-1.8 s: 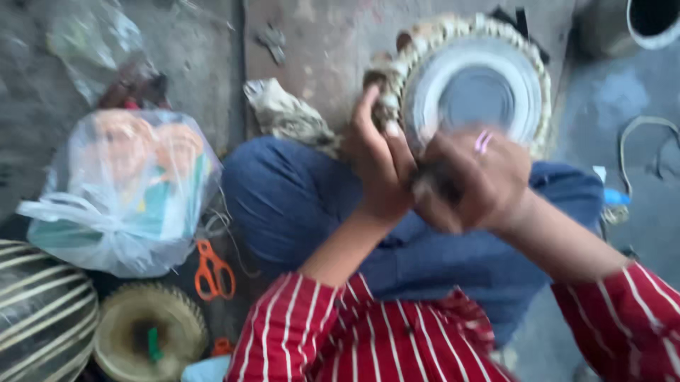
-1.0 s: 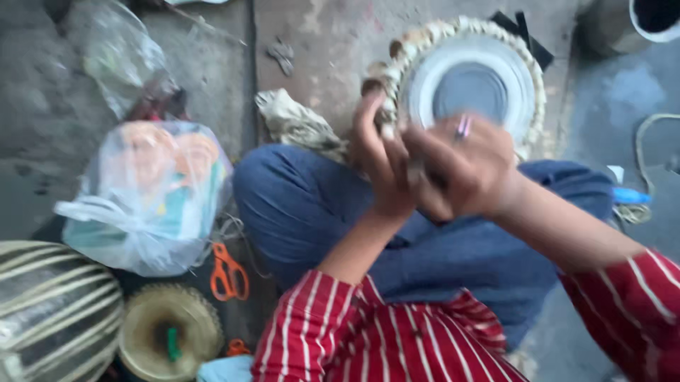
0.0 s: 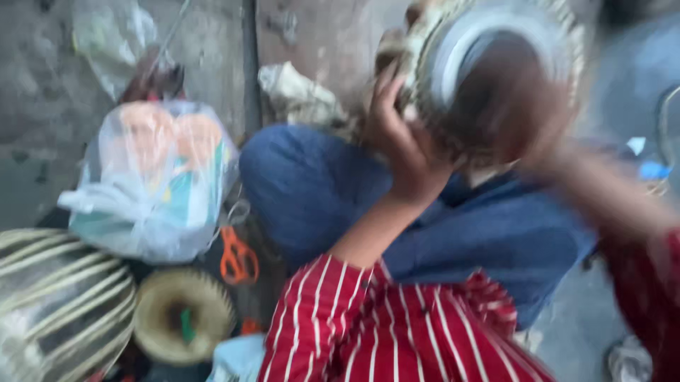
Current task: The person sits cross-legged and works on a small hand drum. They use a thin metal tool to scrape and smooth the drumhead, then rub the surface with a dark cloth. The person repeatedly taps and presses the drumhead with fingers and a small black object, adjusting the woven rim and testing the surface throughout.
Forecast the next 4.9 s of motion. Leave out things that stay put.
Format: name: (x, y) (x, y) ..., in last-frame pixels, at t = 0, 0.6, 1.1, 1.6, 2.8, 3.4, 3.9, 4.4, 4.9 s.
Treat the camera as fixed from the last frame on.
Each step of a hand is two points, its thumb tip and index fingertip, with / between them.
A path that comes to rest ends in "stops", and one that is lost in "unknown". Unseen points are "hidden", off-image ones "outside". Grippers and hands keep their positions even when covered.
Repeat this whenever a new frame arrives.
small tabla drum with woven rim: (489, 72) (482, 68) (474, 85) stops
smooth black polishing stone: (480, 104) (455, 174) (587, 211) (593, 216) (598, 206) (592, 203) (580, 205) (575, 202) (571, 203)
left hand: (411, 112)/(393, 77) (392, 119)/(376, 80) (418, 226)/(407, 206) (462, 263)/(451, 210) (513, 241)/(484, 143) (472, 254)/(439, 194) (473, 252)/(469, 177) (508, 245)/(486, 157) (530, 261)/(503, 154)
right hand: (476, 126)/(458, 97) (483, 150)/(462, 136) (631, 198)/(628, 181) (627, 209)/(614, 202) (621, 200)/(607, 196) (620, 196)/(604, 191) (611, 197)/(596, 188) (607, 196)/(590, 195) (599, 194)/(585, 189)

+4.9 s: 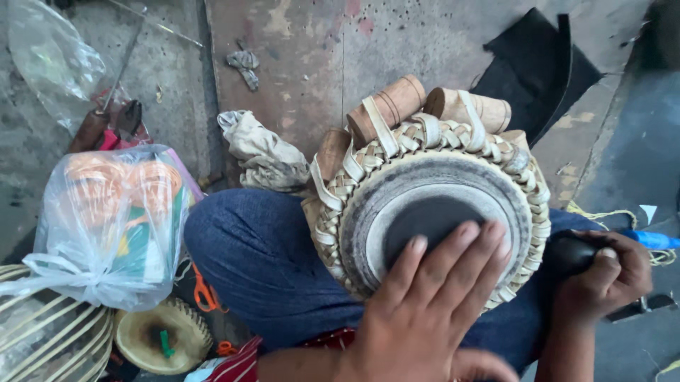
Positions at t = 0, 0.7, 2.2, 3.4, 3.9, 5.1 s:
small tabla drum with woven rim: (430, 218) (430, 218) (450, 196) (411, 47) (442, 208) (443, 190)
smooth black polishing stone: (572, 257) (577, 242) (565, 159) hidden (525, 271) (417, 243)
left hand: (498, 367)/(482, 250) (440, 336)/(430, 260) (426, 105)/(402, 85) outside (411, 156)/(442, 91) (460, 111)/(449, 74)
right hand: (605, 255)/(591, 243) (629, 225)/(607, 216) (481, 174)/(506, 131) unknown

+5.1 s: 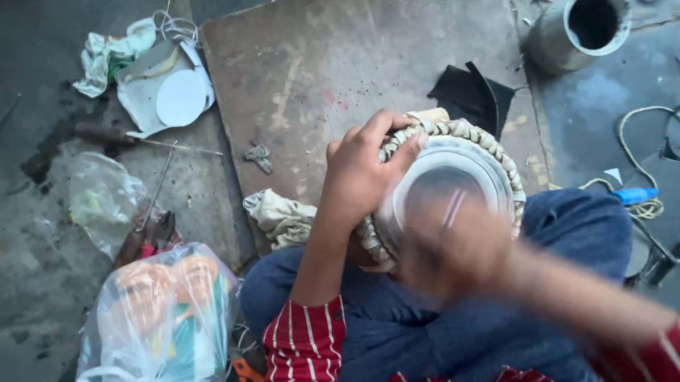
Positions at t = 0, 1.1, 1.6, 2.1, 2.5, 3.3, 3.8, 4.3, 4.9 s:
small tabla drum with woven rim: (440, 199) (447, 200) (446, 202) (446, 205) (446, 205) (444, 207) (418, 178) (456, 175) (455, 177)
smooth black polishing stone: (438, 249) hidden hidden hidden (488, 168) (478, 167) (457, 212) (460, 238) (477, 178)
left hand: (427, 141)/(409, 124) (431, 152)/(402, 132) (432, 156)/(408, 128) (424, 148)/(407, 128) (422, 148)/(403, 129) (417, 144)/(399, 128) (365, 146)/(344, 153) (429, 150)/(402, 100) (417, 137)/(401, 96)
right hand: (428, 203)/(433, 189) (430, 227)/(436, 206) (422, 246)/(421, 225) (423, 239)/(419, 215) (439, 201)/(437, 171) (437, 203)/(434, 166) (423, 199)/(423, 163) (449, 208)/(440, 180) (446, 249)/(419, 211)

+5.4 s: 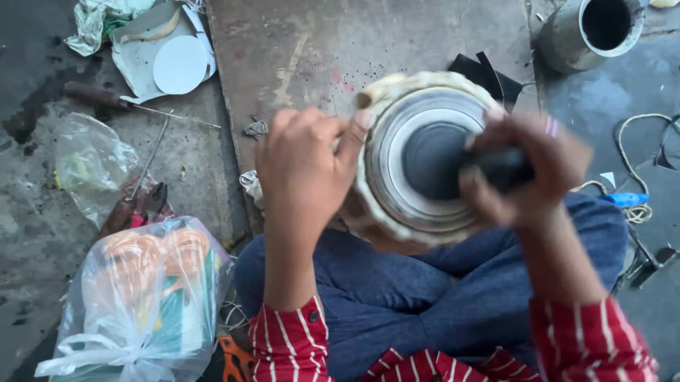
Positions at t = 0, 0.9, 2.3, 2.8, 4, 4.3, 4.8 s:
small tabla drum with woven rim: (433, 159) (447, 158) (454, 159) (458, 160) (455, 160) stops
smooth black polishing stone: (501, 170) hidden (497, 155) (507, 125) (468, 169) (483, 147) (431, 251)
left hand: (398, 116)/(380, 90) (390, 114)/(390, 95) (392, 105)/(378, 107) (398, 108)/(388, 106) (418, 114)/(384, 112) (417, 114)/(384, 115) (416, 110)/(383, 110)
right hand: (459, 164)/(487, 110) (424, 197)/(425, 158) (461, 172)/(473, 126) (462, 141)/(456, 123) (444, 165)/(452, 128) (449, 160)/(458, 120) (445, 182)/(452, 143)

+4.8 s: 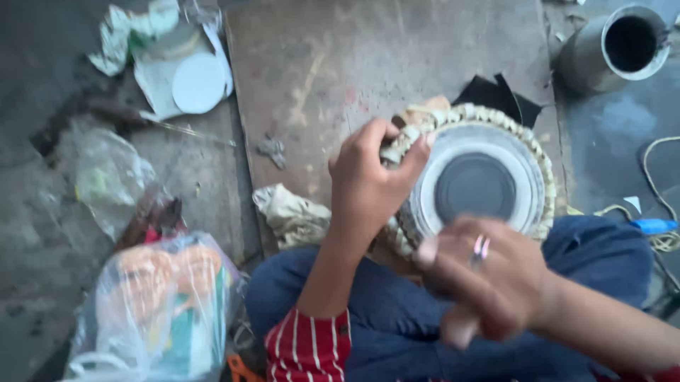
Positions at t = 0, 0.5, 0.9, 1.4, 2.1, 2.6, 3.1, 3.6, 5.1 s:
smooth black polishing stone: (442, 282) (518, 168) (443, 270) (451, 240) (522, 122) (510, 149) (457, 244) (458, 275) (512, 153)
left hand: (430, 139)/(397, 137) (423, 131)/(397, 130) (422, 127)/(398, 130) (406, 127)/(397, 131) (397, 127)/(393, 134) (396, 126)/(392, 133) (395, 129)/(392, 136) (395, 132)/(391, 138) (429, 129)/(423, 116)
right hand: (458, 212)/(466, 175) (482, 171)/(499, 129) (459, 211)/(469, 171) (474, 185)/(486, 142) (483, 164)/(494, 114) (478, 178)/(486, 128) (473, 220)/(476, 168) (480, 230)/(484, 175) (526, 165)/(532, 119)

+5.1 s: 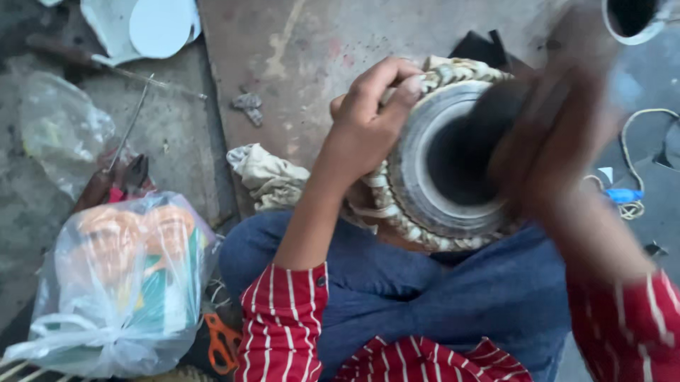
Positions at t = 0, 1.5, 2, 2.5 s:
small tabla drum with woven rim: (459, 157) (453, 154) (437, 127) (436, 121)
smooth black polishing stone: (505, 111) (510, 93) (428, 182) (541, 89)
left hand: (418, 83)/(413, 69) (407, 85)/(403, 74) (406, 68)/(397, 60) (444, 49)/(434, 43)
right hand: (518, 125)/(530, 74) (489, 126)/(508, 71) (441, 153)/(451, 104) (548, 96)/(566, 51)

